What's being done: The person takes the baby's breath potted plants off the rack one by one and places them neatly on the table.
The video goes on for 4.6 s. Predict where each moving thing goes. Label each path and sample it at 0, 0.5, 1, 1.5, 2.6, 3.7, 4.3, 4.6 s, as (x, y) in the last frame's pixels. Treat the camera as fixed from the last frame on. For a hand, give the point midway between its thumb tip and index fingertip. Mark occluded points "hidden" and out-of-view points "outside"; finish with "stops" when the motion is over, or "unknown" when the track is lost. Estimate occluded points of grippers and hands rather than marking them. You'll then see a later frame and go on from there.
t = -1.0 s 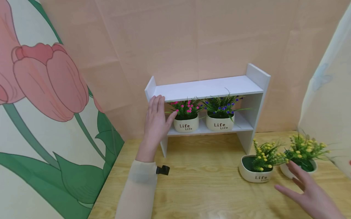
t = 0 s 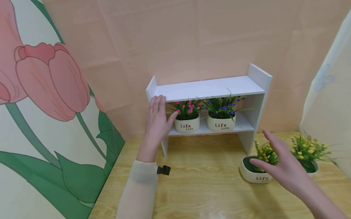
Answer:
blue-flowered plant in white pot: (222, 116) (222, 116) (222, 116) (222, 116) (222, 116) (223, 119) (225, 128) (225, 132)
right hand: (265, 145) (246, 133) (239, 123) (236, 117) (233, 113) (235, 119) (240, 130) (236, 135)

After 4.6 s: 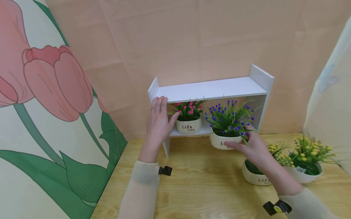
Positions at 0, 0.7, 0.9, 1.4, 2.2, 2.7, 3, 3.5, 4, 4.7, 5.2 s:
blue-flowered plant in white pot: (227, 129) (222, 139) (221, 142) (219, 152) (216, 163) (217, 166) stops
right hand: (237, 132) (234, 139) (232, 143) (227, 152) (224, 164) (226, 166) (229, 167) (224, 167) (226, 169) (230, 169) (235, 170)

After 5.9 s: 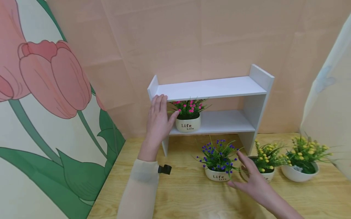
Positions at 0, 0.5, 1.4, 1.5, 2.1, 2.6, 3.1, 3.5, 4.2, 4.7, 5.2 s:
right hand: (240, 166) (241, 165) (245, 141) (245, 137) (246, 114) (248, 104) (251, 101) stops

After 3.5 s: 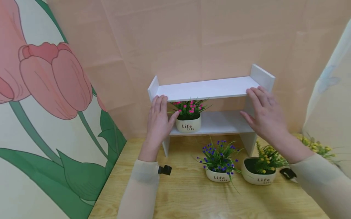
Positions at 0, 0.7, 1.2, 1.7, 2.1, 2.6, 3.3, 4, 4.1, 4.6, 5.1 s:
left hand: (179, 104) (178, 104) (177, 107) (177, 115) (178, 123) (182, 131) (186, 123) (191, 117) stops

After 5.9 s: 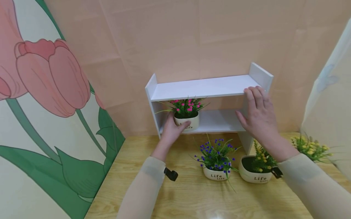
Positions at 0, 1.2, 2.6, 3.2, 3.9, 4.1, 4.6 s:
pink-flowered plant in white pot: (186, 116) (186, 120) (171, 137) (165, 148) (169, 156) (170, 158) (172, 160)
left hand: (190, 115) (190, 120) (174, 136) (168, 148) (171, 155) (172, 157) (173, 159)

